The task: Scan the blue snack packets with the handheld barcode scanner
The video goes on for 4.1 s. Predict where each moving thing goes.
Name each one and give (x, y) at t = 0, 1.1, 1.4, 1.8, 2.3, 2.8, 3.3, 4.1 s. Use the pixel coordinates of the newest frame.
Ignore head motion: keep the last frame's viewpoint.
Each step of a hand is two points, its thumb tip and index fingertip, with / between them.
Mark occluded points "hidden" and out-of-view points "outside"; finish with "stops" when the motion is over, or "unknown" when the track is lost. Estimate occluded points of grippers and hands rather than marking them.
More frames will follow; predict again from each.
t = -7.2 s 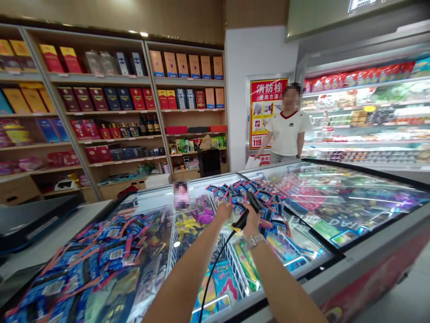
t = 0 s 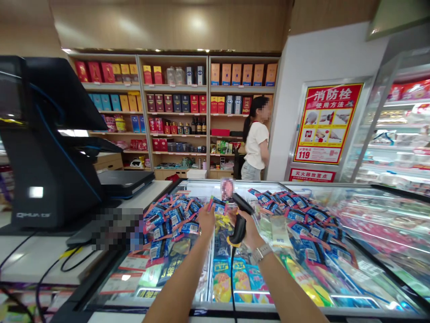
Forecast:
black and yellow barcode scanner: (241, 219) (262, 208) (284, 211) (308, 214) (296, 215) (247, 217) (249, 221) (228, 213)
blue snack packet: hidden hidden hidden (284, 204) (259, 205) (230, 205) (226, 208) (210, 205)
left hand: (212, 203)/(211, 201) (233, 201)/(235, 196) (272, 208)/(274, 204) (289, 208)/(288, 211) unknown
right hand: (235, 210)/(235, 212) (259, 201)/(259, 201) unknown

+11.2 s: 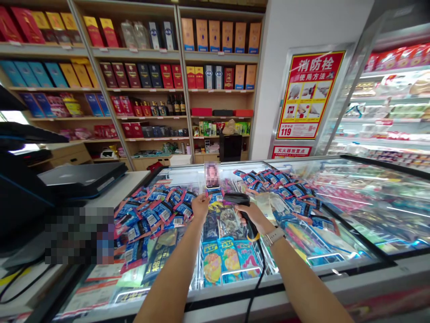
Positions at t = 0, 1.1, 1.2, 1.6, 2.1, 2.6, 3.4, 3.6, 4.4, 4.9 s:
black and yellow barcode scanner: (242, 208) (200, 207) (206, 205) (300, 193) (311, 199) (300, 193) (240, 209) (238, 210) (208, 200) (204, 203)
blue snack packet: hidden hidden hidden hidden (293, 184) (283, 184) (213, 195) (213, 196) (190, 197) (188, 200)
right hand: (234, 206)/(237, 210) (201, 197)/(200, 201) (206, 195)/(205, 199) (301, 185)/(300, 187) (315, 189)/(312, 193) (300, 185)/(298, 186) (231, 207)/(236, 213) (229, 210)/(236, 215) (209, 189)/(206, 193) (203, 191)/(201, 197)

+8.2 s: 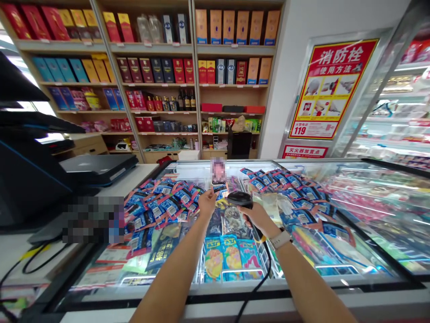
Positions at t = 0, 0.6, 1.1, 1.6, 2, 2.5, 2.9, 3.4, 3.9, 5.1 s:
black and yellow barcode scanner: (244, 205) (246, 204) (175, 201) (173, 203) (255, 192) (275, 191) (275, 190) (251, 203) (242, 206) (159, 228)
blue snack packet: (221, 194) (220, 189) (154, 196) (156, 191) hidden hidden hidden hidden hidden hidden
blue snack packet: hidden hidden hidden hidden hidden (255, 176) (242, 183) (222, 194) (220, 194) (128, 207)
left hand: (218, 191)/(214, 199) (217, 191)/(217, 196) (149, 194)/(152, 185) (153, 194)/(158, 189) (220, 183)/(224, 180) (254, 178)/(253, 178) unknown
right hand: (235, 208)/(243, 214) (238, 195)/(239, 200) (178, 190)/(172, 193) (176, 191)/(170, 194) (257, 185)/(253, 185) (280, 184)/(273, 185) (277, 183)/(272, 185) (242, 200)/(247, 206) (236, 210)/(245, 219) (160, 215)/(156, 219)

